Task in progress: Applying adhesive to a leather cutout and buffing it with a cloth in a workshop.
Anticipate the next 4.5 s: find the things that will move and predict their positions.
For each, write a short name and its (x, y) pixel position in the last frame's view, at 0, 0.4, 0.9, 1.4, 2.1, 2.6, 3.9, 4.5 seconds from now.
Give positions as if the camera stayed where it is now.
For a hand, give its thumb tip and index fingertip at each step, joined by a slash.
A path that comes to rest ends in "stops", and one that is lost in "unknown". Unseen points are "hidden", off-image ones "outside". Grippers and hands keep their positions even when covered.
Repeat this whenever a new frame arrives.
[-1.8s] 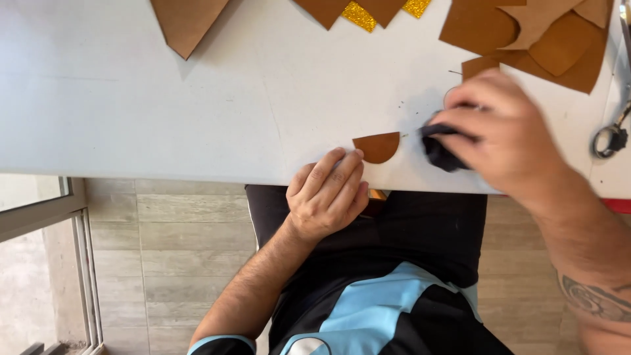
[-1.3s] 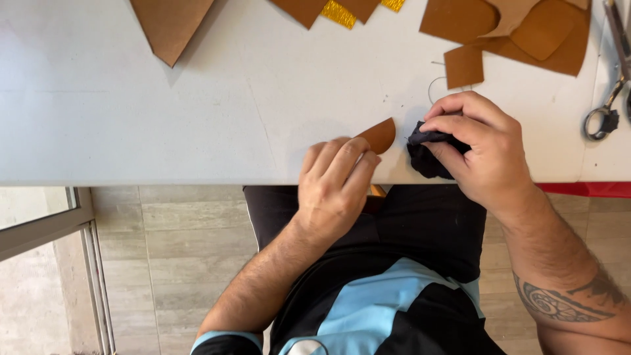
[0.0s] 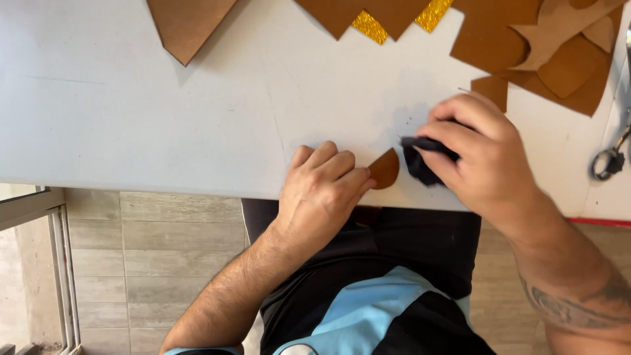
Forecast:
small brown semicircular leather cutout: (385, 170) (381, 154) (380, 159) (380, 159) (380, 159) (321, 129) (319, 147) (317, 142)
black cloth: (425, 161) (474, 176) (442, 208) (441, 234) (404, 163) (345, 165) (330, 132) (343, 139)
left hand: (373, 175)/(354, 185) (393, 181)/(368, 170) (427, 222)/(430, 211) (420, 239)/(422, 238) (336, 182)/(329, 177) (330, 201)/(317, 169) (323, 192)/(317, 169) (322, 195)/(317, 173)
right hand: (414, 139)/(422, 132) (482, 150)/(498, 140) (466, 214)/(494, 190) (445, 262)/(441, 206) (389, 150)/(392, 147) (331, 157)/(323, 155) (322, 129)/(312, 120) (342, 140)/(329, 141)

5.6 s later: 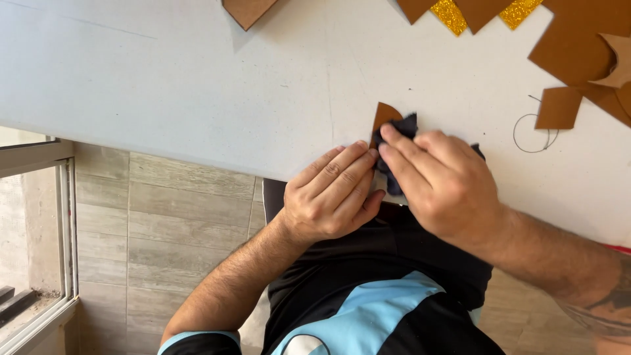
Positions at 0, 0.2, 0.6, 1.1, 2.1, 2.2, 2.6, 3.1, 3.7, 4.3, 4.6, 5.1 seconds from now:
small brown semicircular leather cutout: (385, 122) (383, 132) (389, 121) (409, 125) (420, 138) (417, 138) (408, 141) (404, 133) (400, 130) (407, 139) (406, 137) (396, 133)
black cloth: (399, 153) (405, 131) (411, 151) (489, 136) (484, 187) (488, 180) (444, 175) (433, 158) (429, 150) (446, 179) (443, 181) (419, 161)
left hand: (384, 191)/(376, 165) (387, 190)/(378, 168) (387, 185)/(381, 163) (392, 162)/(394, 166) (399, 123)/(422, 110) (399, 128)/(414, 124) (408, 150)/(397, 139) (406, 144)/(390, 143) (405, 143)/(390, 143) (403, 149)/(387, 145) (404, 150)/(391, 142) (399, 150)/(388, 145)
right hand: (395, 147)/(388, 137) (411, 137)/(394, 122) (417, 158)/(399, 144) (498, 135)/(500, 103) (474, 175)/(484, 156) (473, 170)/(484, 147) (432, 166)/(433, 158) (428, 140)/(425, 143) (415, 139)/(415, 141) (435, 172)/(430, 168) (441, 166)/(436, 166) (415, 144)/(414, 143)

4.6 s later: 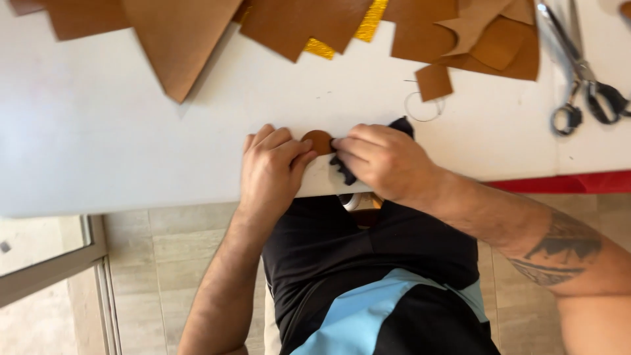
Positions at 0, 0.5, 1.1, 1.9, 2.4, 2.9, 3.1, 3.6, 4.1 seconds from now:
black cloth: (348, 163) (328, 155) (327, 151) (343, 153) (355, 135) (336, 162) (340, 155) (334, 164) (370, 127)
thin dark thread: (423, 106) (423, 106) (423, 106) (423, 106) (414, 111) (403, 117) (404, 113) (392, 110) hidden
left hand: (318, 151)/(307, 149) (316, 153)/(308, 152) (319, 155)/(307, 153) (328, 173)/(293, 108) (327, 176)/(297, 110) (322, 166)/(286, 103) (322, 163)/(285, 103) (321, 160)/(275, 99) (320, 169)/(307, 120)
right hand: (338, 152)/(340, 154) (316, 143)/(321, 143) (326, 138)/(321, 142) (342, 144)/(333, 137) (339, 118)/(343, 115) (330, 156)/(320, 148) (346, 149)/(323, 138) (324, 150)/(321, 155) (349, 119)/(349, 110)

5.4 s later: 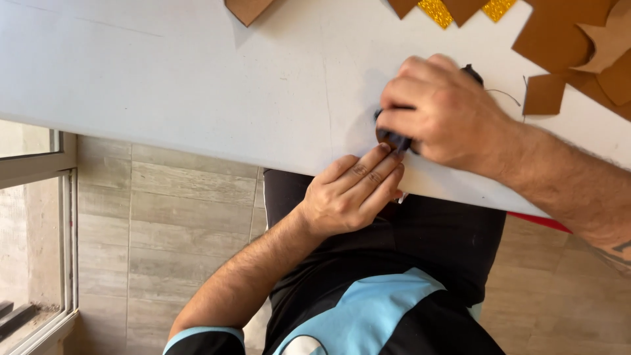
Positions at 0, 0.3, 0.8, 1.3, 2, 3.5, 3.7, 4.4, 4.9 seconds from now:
small brown semicircular leather cutout: (387, 138) (390, 134) (389, 124) (412, 127) (386, 126) (380, 117) (382, 122) (390, 123) (392, 127)
black cloth: (396, 131) (399, 121) (409, 143) (493, 150) (408, 151) (394, 142) (394, 153) (500, 96) (422, 149)
thin dark thread: (510, 101) (517, 99) (515, 100) (515, 111) (515, 126) (504, 128) (498, 133) (484, 37) (517, 120)
left hand: (402, 191)/(400, 169) (404, 194)/(401, 170) (407, 190)/(402, 166) (405, 172)/(411, 152) (378, 148)/(382, 58) (365, 137)/(390, 33) (366, 140)/(387, 37) (374, 142)/(382, 70) (374, 128)/(391, 95)
right hand: (394, 111)/(386, 120) (403, 100)/(390, 120) (397, 125)/(392, 127) (498, 143)/(489, 117) (403, 144)/(386, 130) (392, 136)/(382, 123) (396, 125)/(388, 119) (489, 65)/(492, 66) (419, 133)/(409, 125)

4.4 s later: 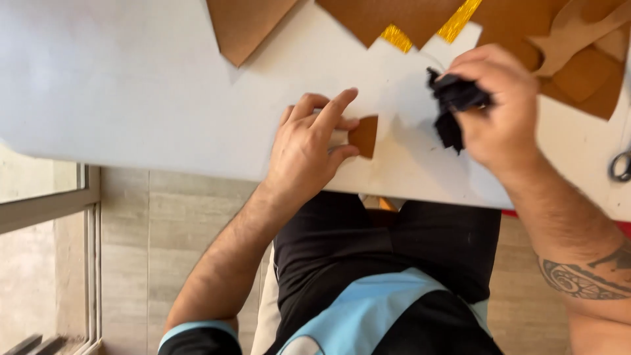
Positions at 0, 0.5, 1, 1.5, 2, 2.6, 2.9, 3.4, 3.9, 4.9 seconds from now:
small brown semicircular leather cutout: (364, 136) (364, 138) (358, 133) (361, 134) (367, 140) (369, 145) (366, 149) (364, 149) (380, 132) (380, 132)
black cloth: (455, 106) (395, 156) (372, 164) (379, 161) (382, 180) (393, 164) (388, 153) (377, 148) (496, 180) (443, 237)
thin dark thread: (432, 59) (467, 123) (461, 125) (462, 122) (455, 133) (457, 125) (456, 107) (448, 107) (456, 106) (456, 106)
left hand: (355, 154)/(351, 93) (353, 142)/(360, 113) (349, 132)/(352, 97) (346, 131)/(350, 96) (349, 131)/(349, 97) (364, 171)/(367, 166) (360, 167)/(361, 164) (357, 167)/(361, 164) (377, 175)/(386, 164) (410, 196)/(416, 217)
right hand: (442, 81)/(443, 82) (390, 143)/(380, 136) (372, 150)/(358, 146) (382, 143)/(366, 141) (383, 167)/(372, 163) (385, 147)/(385, 147) (389, 134)/(380, 133) (379, 129)/(369, 127) (516, 130)/(501, 145) (488, 209)/(478, 208)

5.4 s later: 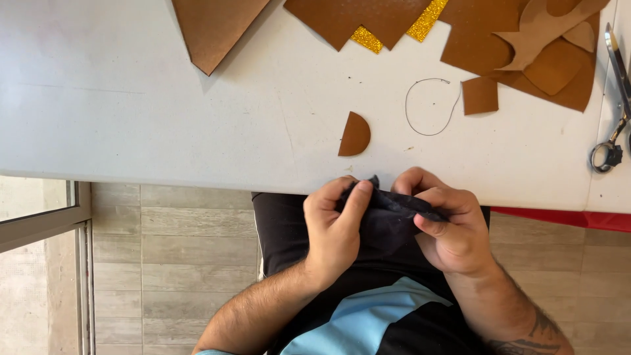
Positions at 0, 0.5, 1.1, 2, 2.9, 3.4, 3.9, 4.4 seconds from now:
small brown semicircular leather cutout: (355, 135) (355, 135) (345, 135) (356, 144) (367, 147) (365, 152) (368, 148) (359, 139)
black cloth: (389, 215) (393, 191) (371, 173) (406, 137) (383, 156) (382, 151) (417, 154) (395, 172)
left hand: (362, 183)/(364, 205) (365, 197)/(362, 194) (340, 180)/(338, 164) (337, 178)/(340, 168) (357, 153)/(351, 159) (356, 147)/(350, 163) (356, 146)/(348, 159) (343, 136)/(344, 119)
right hand: (414, 219)/(409, 217) (399, 166)/(398, 155) (363, 137)/(370, 136) (432, 99)/(419, 85) (383, 164)/(377, 154) (381, 159)/(390, 152) (414, 146)/(410, 124) (380, 149)/(378, 140)

